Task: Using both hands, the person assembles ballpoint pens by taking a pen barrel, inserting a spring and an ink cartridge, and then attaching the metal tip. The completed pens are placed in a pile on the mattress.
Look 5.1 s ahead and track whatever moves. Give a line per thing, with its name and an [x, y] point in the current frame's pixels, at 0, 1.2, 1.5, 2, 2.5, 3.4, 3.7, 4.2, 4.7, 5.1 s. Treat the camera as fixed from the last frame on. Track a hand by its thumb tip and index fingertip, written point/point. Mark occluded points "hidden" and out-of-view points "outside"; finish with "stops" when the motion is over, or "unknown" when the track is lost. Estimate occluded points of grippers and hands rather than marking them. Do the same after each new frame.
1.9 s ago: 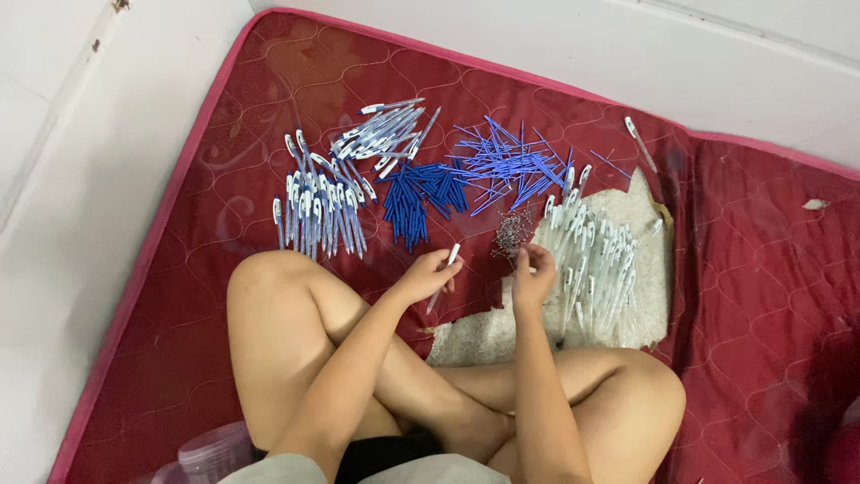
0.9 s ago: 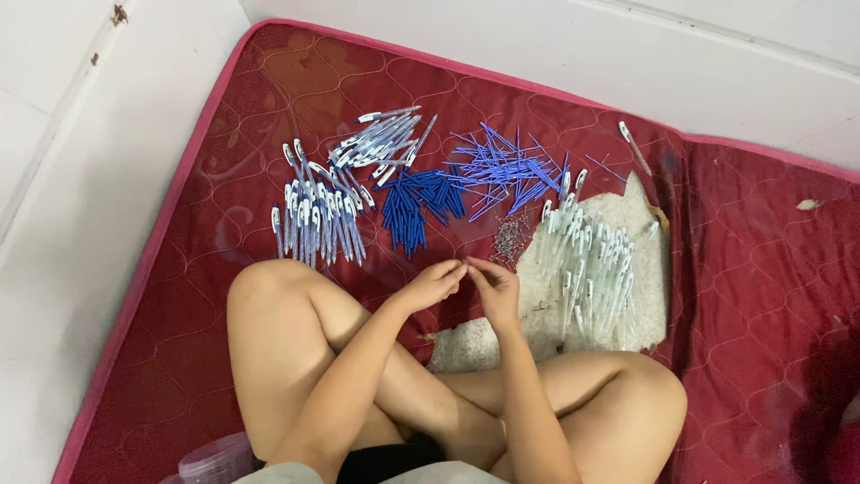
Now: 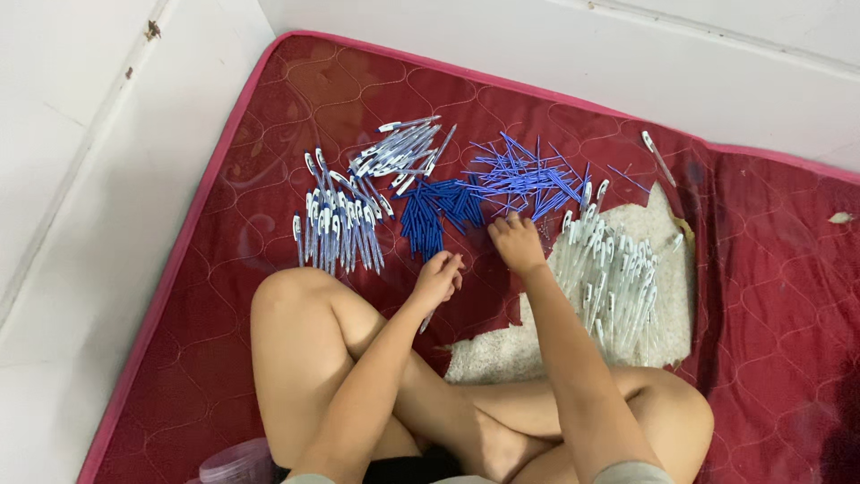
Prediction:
clear pen barrel with white clip: [438, 296] [458, 284] [447, 267] [453, 269] [458, 270] [462, 275] [473, 285] [477, 290] stops
thin blue ink cartridge: hidden [494, 252] [460, 242] [439, 234] [476, 253] [476, 265] hidden hidden hidden hidden
dark blue pen end piece: hidden hidden hidden hidden [495, 245] [491, 253] [501, 266] [506, 282] [505, 287] hidden
left hand: [460, 255]/[464, 264] [475, 265]/[480, 272] [456, 249]/[463, 259] [434, 241]/[441, 254] [470, 258]/[470, 272] [477, 268]/[475, 277] [483, 291]/[484, 275] [487, 295]/[492, 289] [485, 302]/[485, 293] [486, 303]/[487, 295]
right hand: [498, 231]/[493, 229] [500, 242]/[504, 238] [461, 234]/[462, 232] [449, 245]/[456, 245] [500, 241]/[498, 239] [491, 251]/[493, 248] [494, 269]/[505, 248] [507, 278]/[506, 280] [510, 282]/[504, 283] [503, 284]/[497, 306]

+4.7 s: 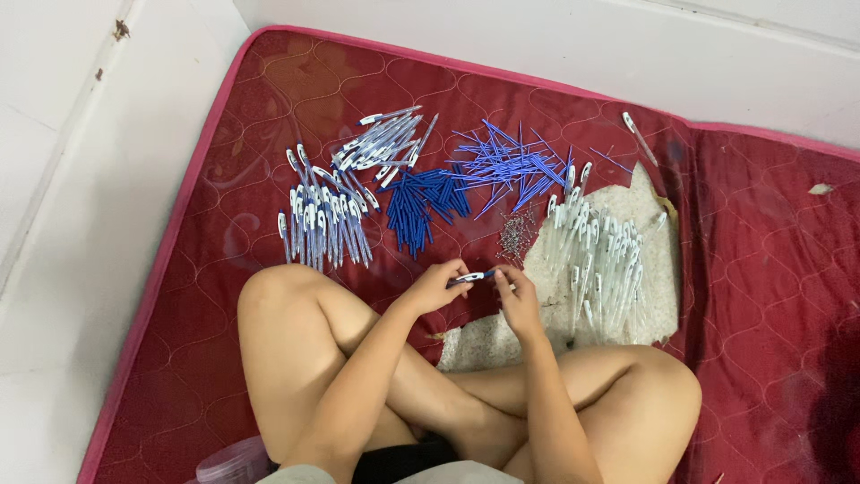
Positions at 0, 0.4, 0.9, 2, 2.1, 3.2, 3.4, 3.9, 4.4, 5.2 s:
clear pen barrel with white clip: [465, 278] [465, 281] [467, 281] [466, 285] [466, 285] [343, 219] hidden hidden hidden hidden
clear pen barrel with white clip: hidden hidden hidden hidden hidden hidden hidden [536, 295] [428, 276] [450, 279]
left hand: [471, 289]/[470, 280] [471, 290]/[472, 281] [474, 291]/[475, 282] [473, 294]/[474, 282] [472, 293]/[473, 282] [365, 230]/[354, 228] [344, 221]/[310, 213] [460, 262]/[455, 256] [435, 245]/[437, 248] [468, 283]/[464, 269]
right hand: [495, 268]/[490, 269] [488, 271]/[483, 293] [489, 268]/[485, 296] [484, 271]/[486, 299] [487, 270]/[485, 297] [545, 280]/[561, 271] [549, 274]/[566, 274] [529, 283]/[530, 289] [498, 268]/[510, 264] [478, 265]/[484, 254]

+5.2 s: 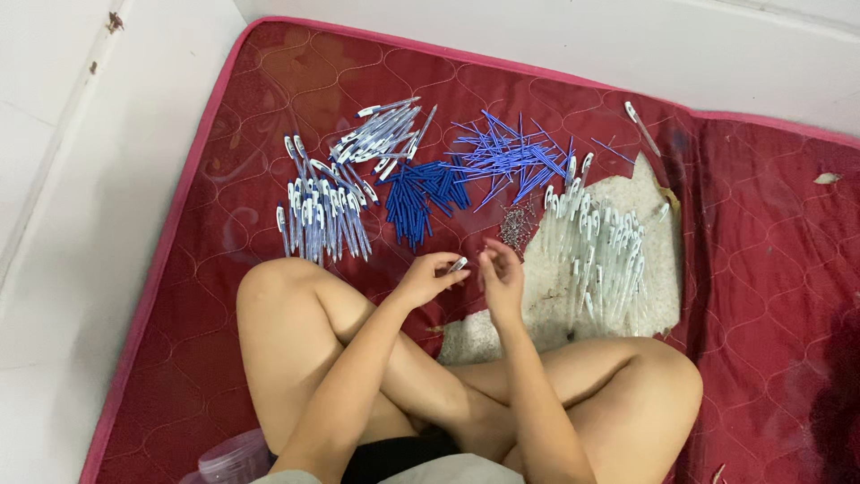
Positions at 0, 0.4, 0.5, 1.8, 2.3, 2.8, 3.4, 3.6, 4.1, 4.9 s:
clear pen barrel with white clip: [451, 269] [450, 270] [450, 268] [440, 253] [441, 255] [436, 250] [408, 246] [408, 245] [428, 252] [434, 259]
thin blue ink cartridge: hidden hidden hidden hidden [476, 227] [447, 236] [414, 222] [416, 221] [445, 237] [453, 245]
dark blue pen end piece: hidden hidden hidden hidden hidden hidden hidden hidden [465, 227] [473, 244]
left hand: [470, 273]/[466, 259] [466, 271]/[465, 259] [467, 266]/[463, 256] [450, 250]/[452, 242] [453, 254]/[453, 242] [448, 241]/[451, 238] [413, 230]/[423, 242] [414, 229]/[423, 242] [443, 242]/[447, 250] [449, 250]/[452, 254]
right hand: [480, 255]/[486, 243] [465, 252]/[465, 242] [464, 251]/[465, 241] [471, 210]/[464, 206] [499, 211]/[505, 201] [450, 224]/[452, 216] [425, 226]/[430, 213] [430, 229]/[433, 217] [464, 224]/[462, 221] [481, 243]/[469, 240]

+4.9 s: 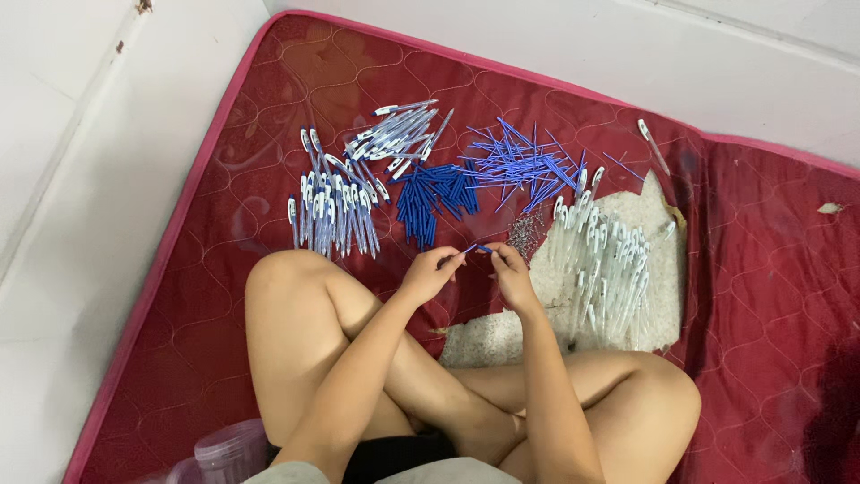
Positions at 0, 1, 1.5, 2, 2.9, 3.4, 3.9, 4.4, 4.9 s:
clear pen barrel with white clip: [447, 262] [452, 265] [456, 275] [466, 273] [428, 245] hidden hidden hidden hidden
dark blue pen end piece: [485, 250] [488, 253] [480, 268] [482, 265] hidden hidden hidden hidden hidden
left hand: [464, 255]/[465, 259] [467, 262]/[468, 266] [470, 275]/[470, 274] [474, 282]/[474, 272] [440, 252]/[435, 243] [385, 218]/[360, 200] [463, 267]/[463, 265] [483, 265]/[478, 268] [470, 266]/[474, 262]
right hand: [493, 250]/[482, 246] [498, 257]/[487, 250] [490, 264]/[479, 257] [483, 265]/[483, 253] [489, 270]/[488, 264] [581, 286]/[591, 279] [590, 289]/[595, 293] [482, 268]/[484, 264] [518, 266]/[525, 269]

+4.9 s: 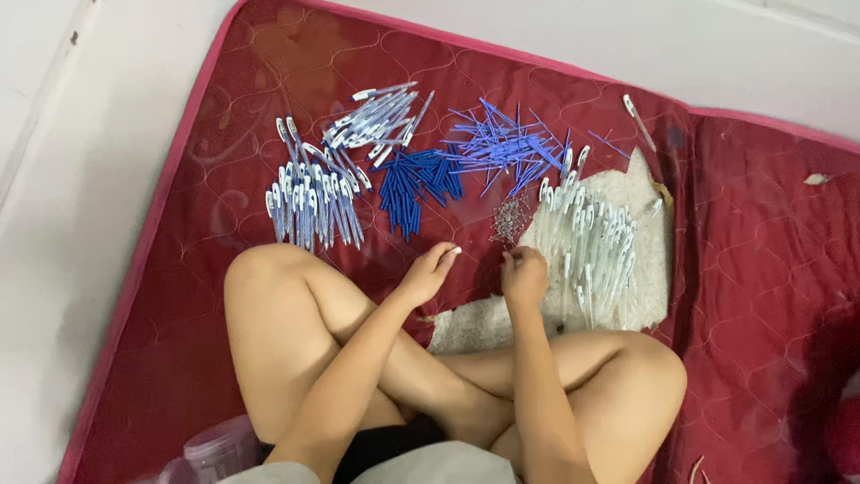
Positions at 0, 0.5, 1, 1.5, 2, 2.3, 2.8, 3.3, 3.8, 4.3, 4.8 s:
clear pen barrel with white clip: [447, 257] [451, 259] [434, 267] [424, 262] [422, 271] [422, 270] [424, 265] [435, 255] [435, 253] [435, 251] [391, 239]
thin blue ink cartridge: hidden hidden hidden hidden hidden hidden hidden [481, 225] [477, 226] [463, 228] [395, 217]
left hand: [454, 253]/[458, 248] [460, 258]/[463, 256] [453, 243]/[458, 249] [441, 239]/[447, 242] [441, 238]/[449, 239] [441, 239]/[448, 240] [444, 239]/[449, 242] [450, 243]/[455, 245] [451, 243]/[455, 246] [451, 241]/[456, 245] [395, 219]/[404, 225]
right hand: [503, 250]/[511, 252] [468, 248]/[467, 245] [451, 248]/[451, 236] [481, 195]/[476, 187] [470, 209]/[465, 209] [477, 209]/[466, 198] [469, 199]/[460, 188] [506, 210]/[513, 193] [503, 209]/[507, 193] [474, 213]/[471, 198] [417, 218]/[422, 204]

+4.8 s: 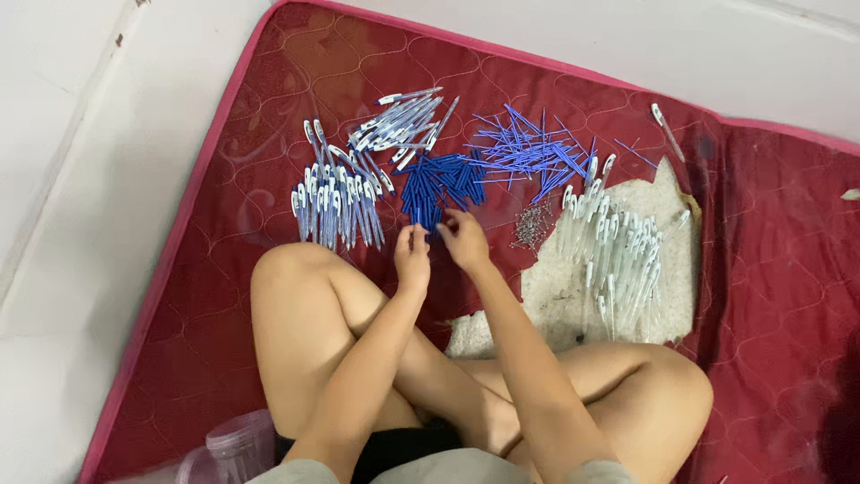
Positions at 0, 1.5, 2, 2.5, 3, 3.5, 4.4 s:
clear pen barrel with white clip: [413, 243] [454, 254] [458, 255] [463, 262] [474, 277] [481, 280] [411, 222]
thin blue ink cartridge: [418, 222] [476, 240] [482, 242] [489, 250] hidden hidden hidden
dark blue pen end piece: hidden [498, 225] [494, 243] [502, 249] [495, 272] hidden hidden
left hand: [418, 224]/[426, 230] [471, 244]/[474, 251] [476, 247]/[479, 256] [481, 257]/[482, 261] [489, 280]/[493, 268] [493, 286]/[491, 277] [412, 232]/[410, 217]
right hand: [440, 223]/[445, 210] [497, 225]/[490, 221] [499, 242]/[490, 238] [506, 250]/[497, 245] [500, 270]/[494, 263] [496, 276]/[497, 267] [579, 288]/[594, 275]

